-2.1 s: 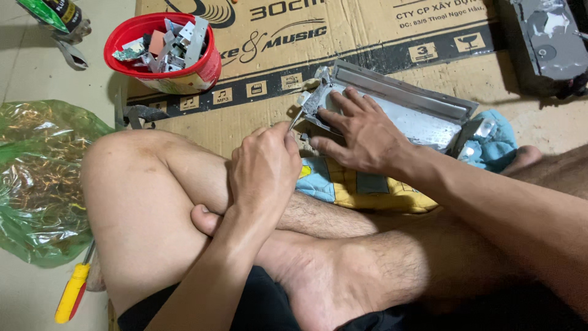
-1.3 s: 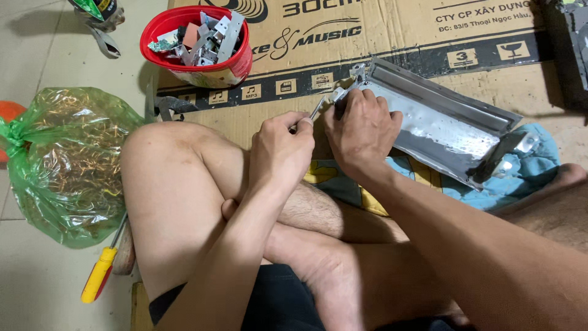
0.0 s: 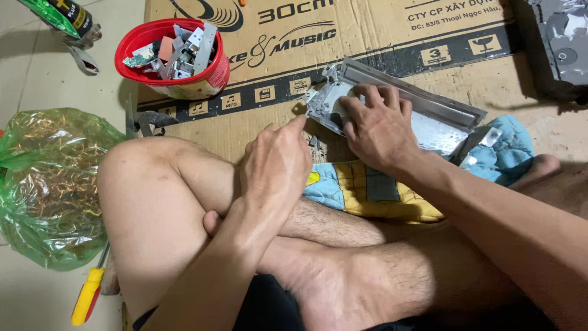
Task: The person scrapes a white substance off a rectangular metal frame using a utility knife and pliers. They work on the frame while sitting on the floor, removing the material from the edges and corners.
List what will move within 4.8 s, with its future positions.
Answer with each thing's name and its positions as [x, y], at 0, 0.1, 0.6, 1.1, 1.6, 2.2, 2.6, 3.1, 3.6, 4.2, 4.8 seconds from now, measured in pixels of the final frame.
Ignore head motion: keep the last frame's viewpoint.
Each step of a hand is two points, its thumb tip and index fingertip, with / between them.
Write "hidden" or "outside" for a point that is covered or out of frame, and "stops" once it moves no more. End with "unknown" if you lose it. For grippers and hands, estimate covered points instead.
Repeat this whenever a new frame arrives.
gray rectangular metal frame: [404, 115] [406, 115] [402, 115] [397, 118] [399, 125] [390, 117] [394, 89] [410, 56] [441, 37] [446, 19] [382, 18]
small orange-handled screwdriver: [301, 118] [301, 110] [305, 104] [303, 104] [308, 112] [287, 113] [285, 114] [291, 121] [307, 134] stops
left hand: [296, 139]/[305, 120] [294, 133]/[303, 115] [299, 130]/[305, 118] [297, 135]/[303, 125] [311, 140]/[316, 135] [284, 121]/[293, 109] [286, 120]/[290, 116] [290, 126]/[298, 126] [303, 145]/[302, 137] [185, 146]/[190, 127] [125, 236]/[134, 240]
right hand: [351, 121]/[343, 103] [351, 123]/[343, 104] [351, 127]/[342, 107] [350, 134]/[342, 115] [343, 134]/[340, 121] [362, 152]/[333, 139] [381, 121]/[404, 133] [421, 92]/[442, 65] [441, 82]/[448, 47] [423, 94]/[410, 80] [358, 86]/[352, 77]

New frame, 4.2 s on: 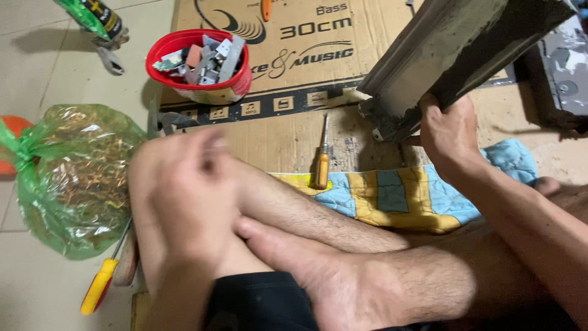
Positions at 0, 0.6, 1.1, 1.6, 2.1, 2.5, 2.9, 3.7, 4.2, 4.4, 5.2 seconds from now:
gray rectangular metal frame: [459, 51] [403, 46] [430, 46] [490, 42] [524, 53] [519, 63] [507, 63] [508, 63] [503, 61] [493, 59] [478, 69]
red and black pliers: hidden hidden [124, 229] [284, 144] [377, 132] [368, 135] [355, 138] [358, 140] [355, 148] [351, 145] [294, 119]
left hand: [217, 148]/[222, 132] [141, 231]/[148, 235] [128, 226]/[116, 254] [294, 158]/[302, 169] [384, 150]/[369, 151] [376, 152]/[363, 156] [366, 157]/[360, 156] [358, 161]/[346, 167] [359, 169]/[351, 178] [357, 164]/[351, 174] [308, 130]/[280, 111]
right hand: [434, 116]/[423, 103] [376, 104]/[370, 96] [399, 105]/[395, 102] [447, 96]/[454, 114] [455, 101]/[449, 124] [435, 109]/[457, 115] [432, 111]/[447, 126] [441, 113]/[457, 120] [455, 101]/[456, 93] [455, 98]/[460, 95] [449, 118]/[458, 118]

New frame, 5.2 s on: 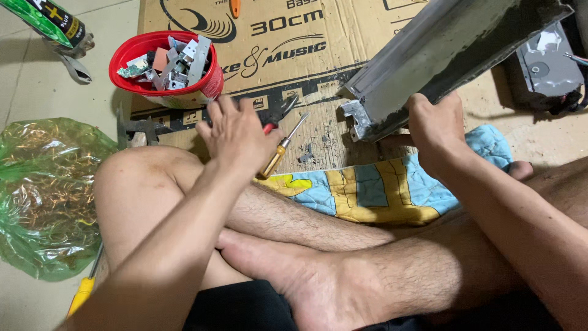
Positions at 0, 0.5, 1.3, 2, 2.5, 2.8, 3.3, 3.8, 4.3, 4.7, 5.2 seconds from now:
gray rectangular metal frame: [450, 55] [448, 63] [437, 64] [418, 60] [415, 62] [420, 63] [419, 63] [419, 64] [420, 62] [419, 63] [417, 66]
small orange-handled screwdriver: [284, 145] [309, 136] [333, 129] [329, 131] hidden hidden hidden [331, 138] [331, 130] [330, 134] [323, 136]
left hand: [282, 129]/[253, 111] [309, 146]/[307, 132] [329, 147]/[330, 139] [315, 147]/[327, 143] [323, 146]/[328, 141] [337, 155]/[336, 148] [329, 149]/[334, 141] [324, 161]/[329, 138] [325, 156]/[329, 134] [323, 149]/[326, 136] [319, 148]/[324, 137]
right hand: [425, 107]/[434, 106] [415, 109]/[427, 110] [411, 114]/[427, 115] [400, 110]/[409, 109] [396, 112]/[405, 110] [396, 115]/[408, 113] [395, 115]/[406, 112] [394, 115]/[408, 115] stops

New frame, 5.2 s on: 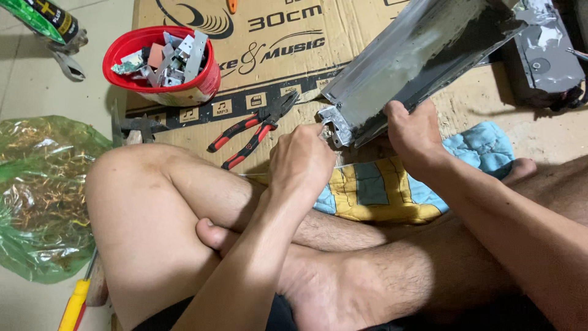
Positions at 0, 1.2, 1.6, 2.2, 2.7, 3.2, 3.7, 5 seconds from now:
gray rectangular metal frame: [418, 61] [420, 58] [422, 57] [421, 59] [425, 59] [422, 58] [418, 57] [395, 58]
left hand: [318, 145]/[323, 133] [326, 151]/[331, 138] [325, 149]/[333, 141] [321, 148]/[325, 136] [318, 148]/[320, 134] [323, 147]/[326, 128] [322, 153]/[327, 132] [326, 151]/[331, 140]
right hand: [391, 110]/[409, 112] [392, 113]/[405, 112] [390, 113]/[410, 114] [393, 115]/[408, 113] [396, 114]/[409, 114] [392, 114]/[406, 117] [392, 112]/[406, 114] [398, 98]/[397, 96]

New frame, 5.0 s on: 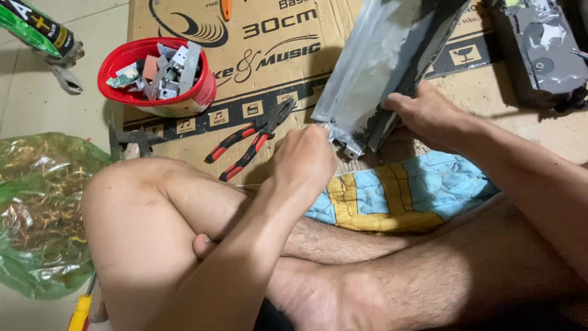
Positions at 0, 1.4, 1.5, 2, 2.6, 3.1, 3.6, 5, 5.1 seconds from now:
gray rectangular metal frame: [390, 63] [368, 72] [360, 70] [368, 71] stops
left hand: [324, 160]/[329, 148] [313, 184]/[320, 168] [311, 185]/[320, 168] [317, 182]/[325, 167] [315, 177]/[323, 171] [319, 186]/[324, 167] [320, 184]/[327, 166] [322, 170]/[325, 170] [322, 172]/[325, 171]
right hand: [395, 103]/[395, 101] [371, 110]/[375, 102] [372, 110]/[373, 102] [381, 109]/[382, 100] [379, 105]/[381, 96] [379, 110]/[383, 102] [381, 109]/[384, 100] [372, 109]/[376, 100] [369, 108]/[373, 99]

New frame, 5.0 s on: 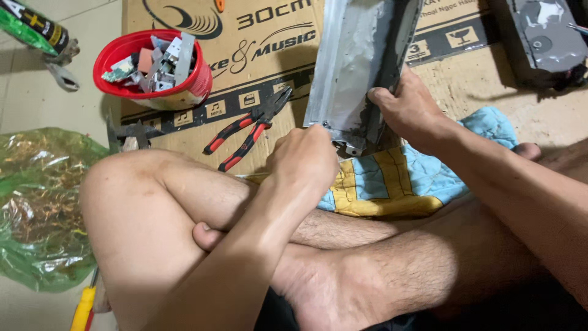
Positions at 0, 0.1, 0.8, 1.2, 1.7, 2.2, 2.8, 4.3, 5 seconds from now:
left hand: [319, 156]/[323, 156] [320, 157]/[323, 157] [316, 164]/[323, 162] [311, 161]/[318, 160] [321, 166]/[325, 157] [304, 169]/[316, 156] [312, 168]/[321, 148] [303, 164]/[311, 147] [312, 156]/[315, 141]

